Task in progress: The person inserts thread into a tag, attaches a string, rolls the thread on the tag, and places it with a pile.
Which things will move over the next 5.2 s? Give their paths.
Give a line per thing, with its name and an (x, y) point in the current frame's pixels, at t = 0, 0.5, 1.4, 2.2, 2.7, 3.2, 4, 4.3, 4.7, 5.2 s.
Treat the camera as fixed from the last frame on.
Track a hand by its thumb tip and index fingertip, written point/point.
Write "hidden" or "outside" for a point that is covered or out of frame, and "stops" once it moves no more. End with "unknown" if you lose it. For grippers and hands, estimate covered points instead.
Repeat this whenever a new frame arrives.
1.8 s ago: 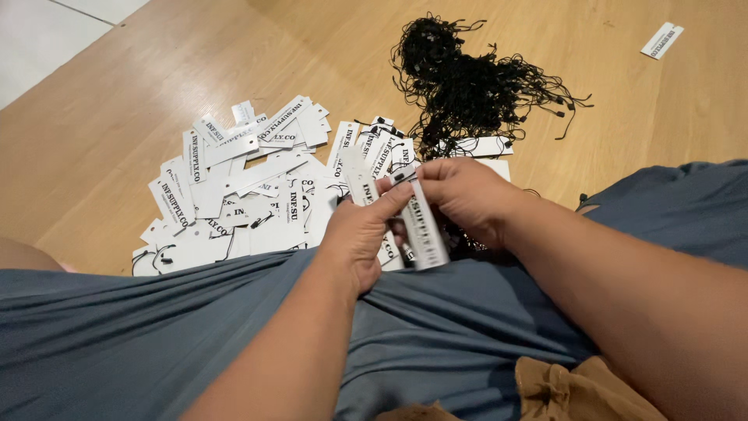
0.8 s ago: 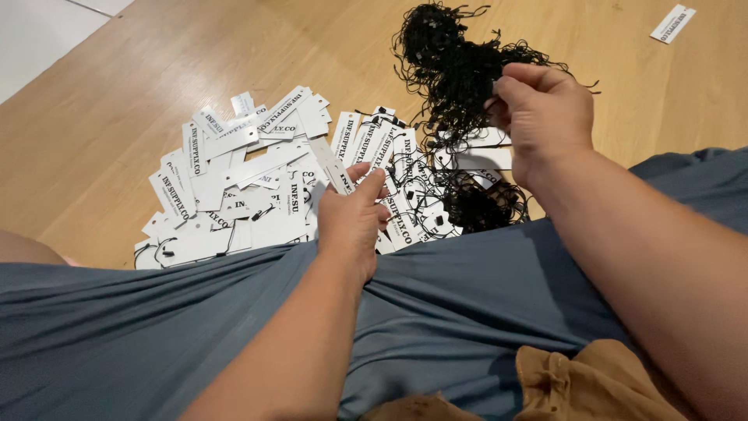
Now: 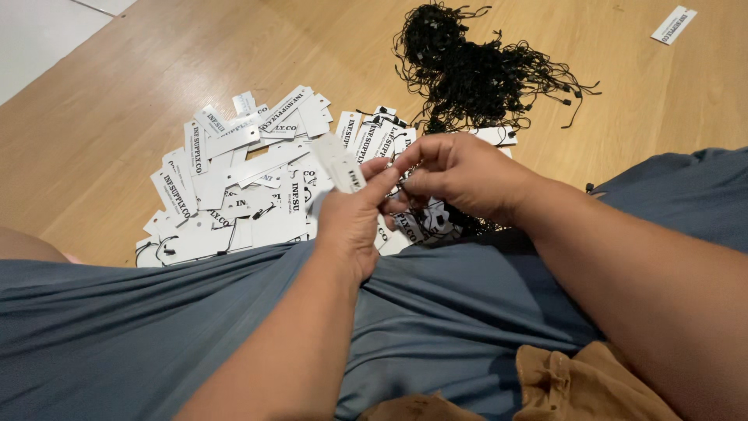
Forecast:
small stack of white tags: (349, 175) (340, 177) (351, 176) (354, 176) (369, 177) (362, 179) (368, 190) (356, 181) (362, 181) (355, 182)
white printed hang tag: hidden hidden hidden hidden hidden hidden (388, 208) (398, 204) (408, 215) (410, 210)
black string with plastic lock: (401, 184) (401, 176) (397, 185) (396, 171) (419, 154) (415, 157) (410, 163) (410, 157) (400, 167) (394, 162)
left hand: (397, 174)/(386, 166) (391, 174)/(366, 161) (396, 183)/(383, 168) (398, 171)/(397, 176) (413, 176)/(410, 189) (402, 174)/(402, 191) (370, 170)/(393, 177) (386, 190)/(373, 177) (412, 187)/(385, 170) (410, 181)/(376, 174)
right hand: (393, 187)/(379, 176) (415, 174)/(408, 167) (409, 183)/(405, 184) (401, 180)/(394, 167) (429, 133)/(427, 119) (511, 108)/(510, 107) (416, 156)/(414, 160) (420, 156)/(417, 155) (404, 173)/(401, 171) (398, 161)/(397, 157)

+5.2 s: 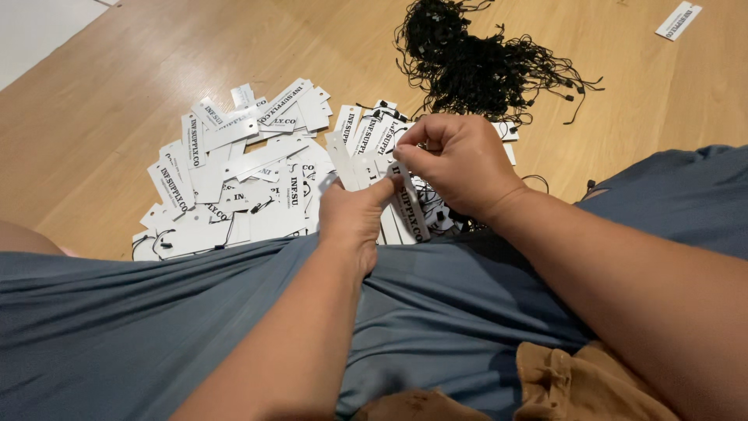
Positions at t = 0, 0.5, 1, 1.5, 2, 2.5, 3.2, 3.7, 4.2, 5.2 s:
small stack of white tags: (355, 174) (362, 170) (358, 169) (350, 168) (355, 170) (348, 171) (374, 168) (339, 172) (343, 165) (342, 165)
white printed hang tag: (410, 203) (406, 205) (420, 201) (415, 203) (414, 208) (443, 222) (436, 191) (380, 199) (399, 208) (410, 206)
black string with plastic lock: (395, 154) (398, 162) (395, 160) (391, 161) (392, 162) (393, 168) (408, 147) (422, 149) (402, 167) (390, 168)
left hand: (411, 174)/(376, 167) (409, 182)/(384, 173) (393, 159)/(382, 155) (384, 152)/(393, 146) (401, 158)/(393, 145) (395, 170)/(381, 159) (418, 163)/(412, 164) (375, 153)/(358, 168) (374, 168)/(376, 162) (377, 168)/(375, 172)
right hand: (399, 154)/(398, 149) (404, 154)/(403, 156) (405, 154)/(401, 161) (400, 168)/(393, 159) (391, 169)/(387, 156) (402, 181)/(402, 183) (410, 140)/(409, 145) (469, 77)/(470, 84) (406, 159)/(413, 164) (389, 170)/(394, 174)

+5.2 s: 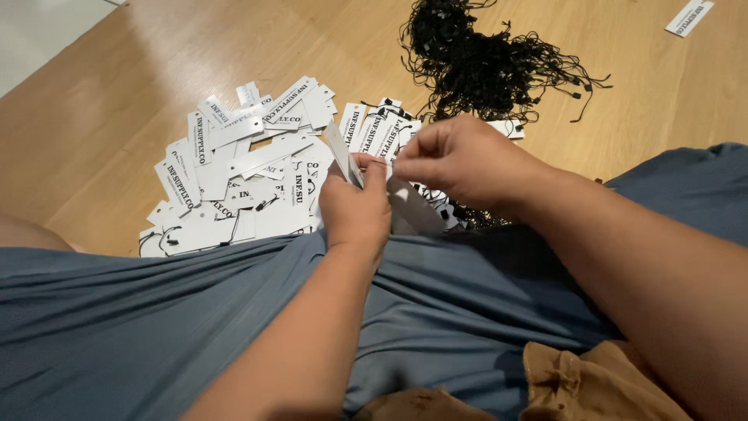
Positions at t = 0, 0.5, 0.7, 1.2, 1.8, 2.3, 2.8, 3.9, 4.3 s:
white printed hang tag: (413, 205) (431, 186) (429, 191) (429, 189) (388, 209) (389, 216) (393, 218) (394, 206) (391, 206)
black string with plastic lock: (393, 167) (404, 162) (406, 166) (403, 156) (384, 166) (387, 170) (388, 168) (385, 165) (384, 164)
left hand: (380, 167)/(378, 171) (389, 165)/(378, 162) (389, 166)/(379, 164) (387, 162)/(380, 160) (370, 158)/(364, 151) (380, 162)/(372, 153) (384, 167)/(376, 159) (379, 157)/(382, 146) (372, 162)/(373, 147)
right hand: (392, 168)/(397, 173) (416, 166)/(423, 168) (419, 163)/(431, 169) (422, 146)/(429, 144) (390, 178)/(393, 182) (397, 178)/(402, 173) (397, 174)/(396, 170) (394, 174)/(388, 178) (400, 168)/(402, 170)

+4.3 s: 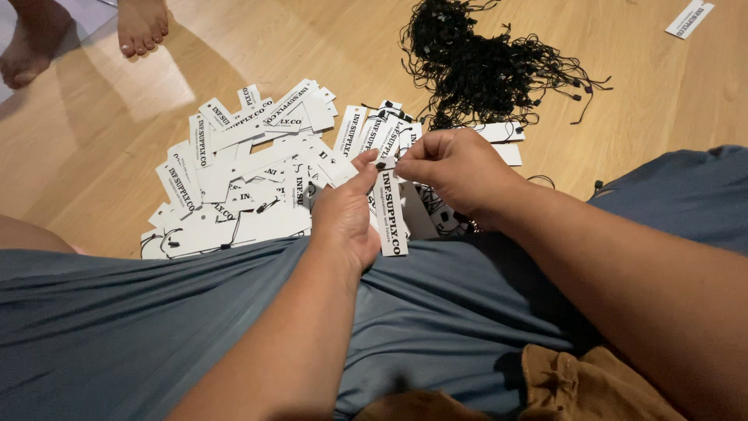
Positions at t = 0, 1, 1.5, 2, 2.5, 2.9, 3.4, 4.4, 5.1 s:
small stack of white tags: (339, 171) (347, 169) (343, 171) (352, 164) (346, 168) (359, 172) (365, 171) (348, 201) (332, 195)
white printed hang tag: (392, 208) (392, 211) (392, 206) (385, 209) (390, 208) (409, 200) (408, 209) (439, 159) (406, 211)
black string with plastic lock: (385, 166) (388, 168) (387, 166) (386, 166) (388, 167) (397, 157) (397, 167) (441, 119) (384, 176)
left hand: (372, 165)/(373, 150) (388, 167)/(378, 161) (384, 155)/(360, 162) (374, 149)/(383, 173) (388, 154)/(355, 182) (405, 148)/(373, 172) (407, 145)/(372, 177) (327, 159)/(334, 163) (325, 169)/(313, 158)
right hand: (400, 171)/(402, 172) (393, 180)/(398, 182) (392, 179)/(391, 180) (387, 179)/(387, 182) (399, 177)/(397, 178) (404, 168)/(407, 167) (401, 174)/(402, 173) (445, 119)/(451, 132) (423, 156)/(415, 139)

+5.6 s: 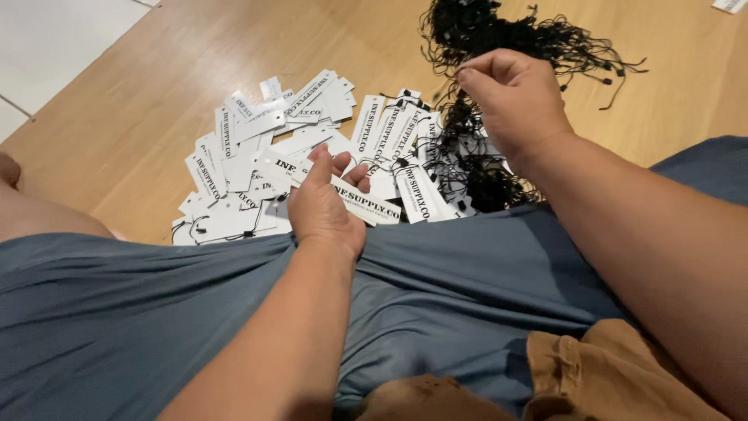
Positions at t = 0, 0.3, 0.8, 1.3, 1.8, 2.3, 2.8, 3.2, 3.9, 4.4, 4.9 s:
small stack of white tags: (335, 191) (368, 167) (349, 194) (363, 195) (353, 169) (360, 172) (367, 185) (368, 179) (373, 172) stops
white printed hang tag: hidden hidden hidden hidden (393, 202) (409, 207) (407, 197) (415, 197) (420, 201) (424, 203) (425, 207)
black string with plastic lock: (450, 89) (405, 164) (412, 174) (405, 147) (411, 153) (404, 159) (401, 155) (400, 157) (405, 166) (401, 166) (395, 171)
left hand: (327, 150)/(322, 153) (415, 166)/(402, 153) (352, 164)/(343, 152) (366, 155)/(367, 161) (394, 168)/(379, 152) (403, 172)/(380, 169) (405, 147)/(381, 156) (404, 160)/(388, 151) (416, 166)/(407, 151) (419, 164)/(417, 152) (409, 168)/(406, 166)
right hand: (459, 73)/(458, 77) (408, 168)/(400, 169) (438, 175)/(451, 185) (473, 93)/(470, 103) (424, 133)/(418, 132) (413, 152)/(406, 152) (415, 155)/(404, 154) (413, 158)/(404, 155) (414, 171)/(407, 163) (403, 177)/(406, 162) (397, 173)/(419, 181)

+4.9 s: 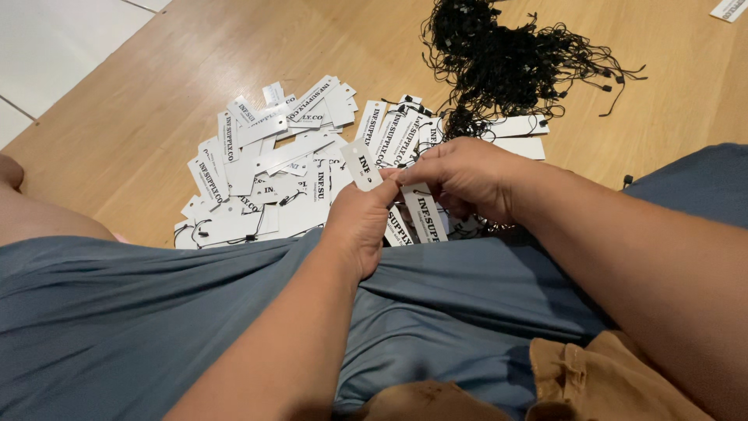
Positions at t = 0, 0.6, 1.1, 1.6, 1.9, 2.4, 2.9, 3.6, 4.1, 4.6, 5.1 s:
small stack of white tags: (368, 178) (349, 182) (351, 173) (369, 170) (365, 168) (357, 166) (362, 172) (370, 173) (355, 175) (373, 170) (348, 178)
white printed hang tag: (424, 213) (398, 200) (398, 211) (399, 175) (395, 176) (388, 177) (392, 184) (406, 171) (397, 181) (407, 175) (387, 187)
black string with plastic lock: (395, 178) (422, 127) (397, 177) (412, 133) (414, 135) (399, 141) (398, 158) (404, 128) (401, 142) (408, 134) (396, 151)
left hand: (408, 174)/(406, 172) (386, 161)/(342, 188) (396, 167)/(385, 168) (392, 150)/(417, 173) (381, 140)/(419, 165) (378, 147)/(412, 161) (403, 162)/(406, 164) (401, 154)/(410, 175) (403, 162)/(390, 171) (392, 150)/(421, 173) (388, 158)/(386, 171)
right hand: (396, 179)/(418, 187) (461, 87)/(451, 109) (402, 181)/(405, 183) (408, 143)/(412, 139) (417, 138)/(422, 140) (414, 155)/(413, 150) (398, 152)/(408, 166) (415, 143)/(415, 148) (417, 150)/(409, 149) (412, 142)/(416, 147) (411, 162)/(411, 166)

